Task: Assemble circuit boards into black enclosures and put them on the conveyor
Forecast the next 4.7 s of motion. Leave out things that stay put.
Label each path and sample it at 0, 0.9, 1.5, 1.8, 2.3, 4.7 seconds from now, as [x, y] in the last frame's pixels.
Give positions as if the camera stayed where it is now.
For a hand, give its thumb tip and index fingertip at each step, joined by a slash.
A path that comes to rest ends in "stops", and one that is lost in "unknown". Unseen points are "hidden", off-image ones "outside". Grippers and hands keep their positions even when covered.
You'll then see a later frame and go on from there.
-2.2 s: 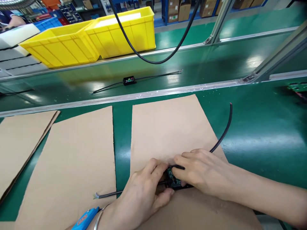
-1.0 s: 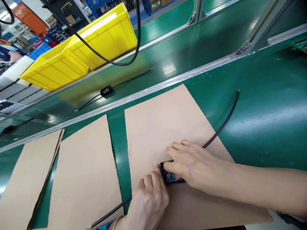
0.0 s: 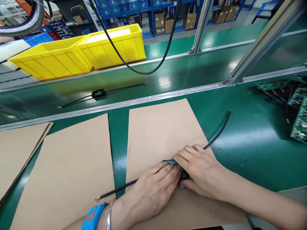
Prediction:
left hand: [171, 188]/[182, 175] [168, 180]/[178, 176] [162, 182]/[179, 176] [166, 180]/[179, 166] [170, 182]/[180, 164] outside
right hand: [182, 181]/[178, 166] [194, 167]/[194, 175] [194, 169]/[192, 173] [194, 166]/[188, 165] [191, 170]/[187, 171] outside

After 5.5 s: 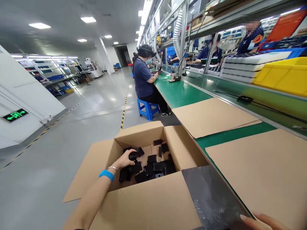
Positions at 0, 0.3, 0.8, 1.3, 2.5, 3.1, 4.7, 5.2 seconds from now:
black plastic enclosure: [135, 155] [134, 147] outside hidden hidden hidden outside hidden
left hand: [136, 155]/[136, 152] [135, 144]/[133, 139] [289, 188]/[277, 152] unknown

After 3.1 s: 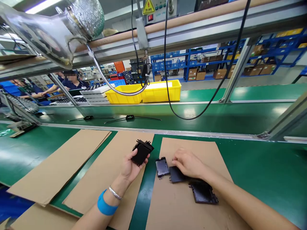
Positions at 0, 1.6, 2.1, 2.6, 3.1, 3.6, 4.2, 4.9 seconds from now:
black plastic enclosure: [178, 174] [194, 167] stops
black plastic enclosure: [142, 152] [122, 162] hidden hidden hidden [128, 171] stops
green circuit board panel with cables: hidden hidden outside outside outside [287, 121] outside [231, 223]
left hand: [138, 150]/[143, 146] [123, 170]/[121, 172] unknown
right hand: [174, 162]/[175, 165] [131, 147]/[133, 142] outside outside unknown

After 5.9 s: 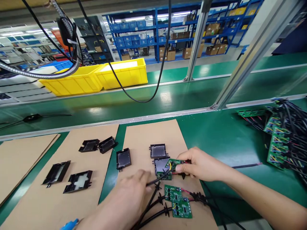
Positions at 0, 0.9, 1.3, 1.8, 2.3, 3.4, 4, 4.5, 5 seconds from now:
small green circuit board with cables: [175, 166] [162, 164] [162, 163] [160, 163] [160, 162] [160, 162] [160, 162] [165, 160] [165, 160]
left hand: [147, 187]/[155, 174] [157, 169]/[160, 157] [152, 169]/[160, 156] [152, 168]/[160, 155] [144, 164]/[154, 162] [147, 164]/[150, 167] [148, 163]/[154, 163] [157, 170]/[166, 166] [158, 169]/[164, 168]
right hand: [176, 170]/[181, 176] [168, 163]/[163, 165] [167, 159]/[166, 162] [166, 159]/[165, 161] [165, 160]/[164, 162] [163, 160]/[164, 162] [159, 165]/[163, 158] [172, 166]/[169, 158] [176, 155]/[175, 161]

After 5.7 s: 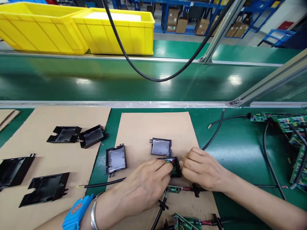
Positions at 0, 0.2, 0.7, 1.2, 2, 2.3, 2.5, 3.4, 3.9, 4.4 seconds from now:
black plastic enclosure: [171, 167] [171, 167] [169, 167] [173, 167] [172, 170] [173, 169] [172, 169] [151, 91] stops
black plastic enclosure: [161, 147] [161, 147] [161, 147] [161, 147] [161, 147] [161, 147] [161, 147] [165, 162] [166, 175] [161, 174]
small green circuit board with cables: [172, 167] [170, 167] [170, 163] [181, 168] [180, 178] [180, 174] [187, 184] [106, 93] stops
small green circuit board with cables: [173, 189] [173, 189] [173, 189] [173, 189] [173, 189] [173, 189] [173, 189] [173, 190] [164, 169] [158, 169]
left hand: [166, 182]/[167, 181] [165, 182]/[169, 179] [162, 183]/[172, 176] [158, 183]/[178, 170] [156, 177]/[175, 165] [165, 180]/[174, 174] [164, 179]/[173, 155] [166, 169]/[166, 146] [163, 171]/[166, 175] [154, 183]/[157, 156]
right hand: [184, 169]/[189, 176] [187, 169]/[190, 177] [182, 168]/[185, 174] [189, 165]/[182, 168] [187, 167]/[180, 166] [185, 165]/[187, 175] [188, 163]/[184, 164] [192, 196]/[192, 198] [176, 172]/[168, 167] [167, 171]/[166, 170]

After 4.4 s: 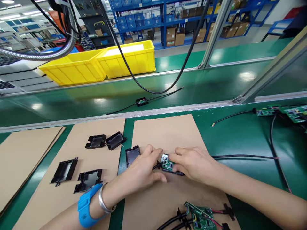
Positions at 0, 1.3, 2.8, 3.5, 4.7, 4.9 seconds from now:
black plastic enclosure: [171, 166] [174, 167] [180, 168] [182, 169] [183, 166] [183, 166]
small green circuit board with cables: [168, 164] [173, 169] [175, 168] [180, 169] [184, 167] [184, 167]
left hand: [166, 173]/[166, 152] [174, 179]/[172, 161] [166, 170]/[172, 162] [169, 175]/[177, 165] [176, 177]/[185, 175] [175, 177]/[183, 177]
right hand: [176, 165]/[175, 163] [179, 164]/[180, 166] [182, 169]/[181, 168] [188, 171]/[180, 162] [201, 165]/[204, 173] [201, 164]/[200, 174]

